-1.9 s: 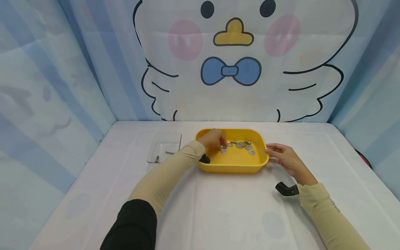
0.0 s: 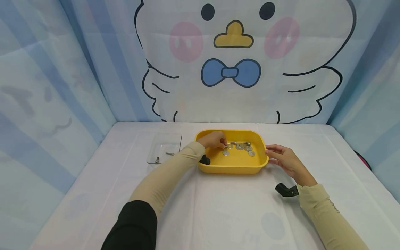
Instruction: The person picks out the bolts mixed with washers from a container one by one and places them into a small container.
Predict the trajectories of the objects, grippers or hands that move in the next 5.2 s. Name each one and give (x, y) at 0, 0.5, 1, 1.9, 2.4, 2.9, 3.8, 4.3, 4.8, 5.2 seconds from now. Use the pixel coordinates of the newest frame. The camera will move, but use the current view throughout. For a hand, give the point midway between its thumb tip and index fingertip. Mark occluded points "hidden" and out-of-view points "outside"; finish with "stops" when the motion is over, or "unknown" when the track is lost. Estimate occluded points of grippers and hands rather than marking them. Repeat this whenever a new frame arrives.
small silver bolt: (227, 145) (229, 142) (231, 136) (231, 130) (227, 128) (222, 127) (200, 128) (189, 129) (179, 131) (174, 136)
left hand: (226, 147) (230, 142) (231, 136) (231, 130) (226, 127) (221, 127) (199, 128) (189, 128) (179, 131) (173, 135)

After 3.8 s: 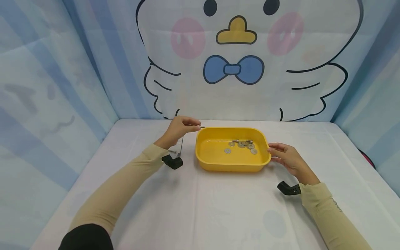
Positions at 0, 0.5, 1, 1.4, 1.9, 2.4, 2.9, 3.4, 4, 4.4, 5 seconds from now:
small silver bolt: (202, 126) (192, 127) (182, 129) (177, 134) (174, 137) (173, 138) (166, 147) stops
left hand: (201, 126) (191, 126) (181, 129) (175, 133) (172, 136) (172, 136) (172, 134) (173, 133) (186, 124) (203, 122) (226, 125)

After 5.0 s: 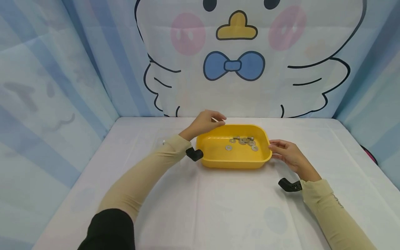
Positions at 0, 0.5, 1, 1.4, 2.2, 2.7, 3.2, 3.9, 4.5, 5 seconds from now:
left hand: (226, 122) (236, 128) (239, 129) (240, 130) (240, 130) (240, 134) (239, 137) (239, 139) (239, 141) (238, 144)

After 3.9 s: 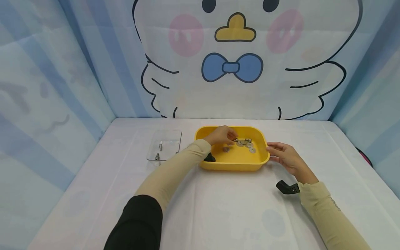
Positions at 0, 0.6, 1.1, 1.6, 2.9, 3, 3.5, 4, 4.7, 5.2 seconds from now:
left hand: (237, 141) (237, 142) (236, 146) (236, 147) (236, 148) (236, 147) (236, 146) (235, 148) (237, 146) (237, 140)

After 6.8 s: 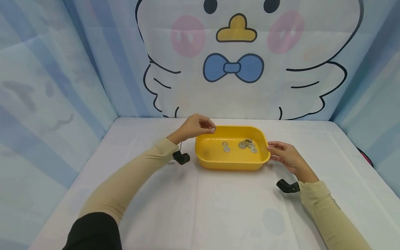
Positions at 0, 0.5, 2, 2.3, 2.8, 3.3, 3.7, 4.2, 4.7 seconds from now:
small silver bolt: (213, 129) (200, 133) (172, 140) (170, 143) (170, 143) (170, 141) (168, 152) stops
left hand: (216, 130) (203, 135) (174, 141) (173, 143) (172, 143) (172, 142) (172, 139) (172, 137) (179, 131)

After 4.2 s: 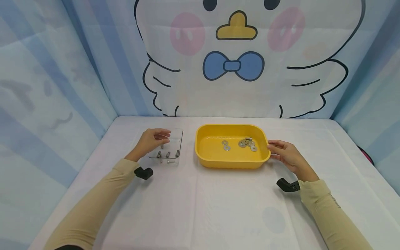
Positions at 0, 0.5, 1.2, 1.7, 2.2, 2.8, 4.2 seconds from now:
left hand: (172, 136) (179, 130) (206, 123) (227, 123) (243, 122) (251, 123) (252, 135)

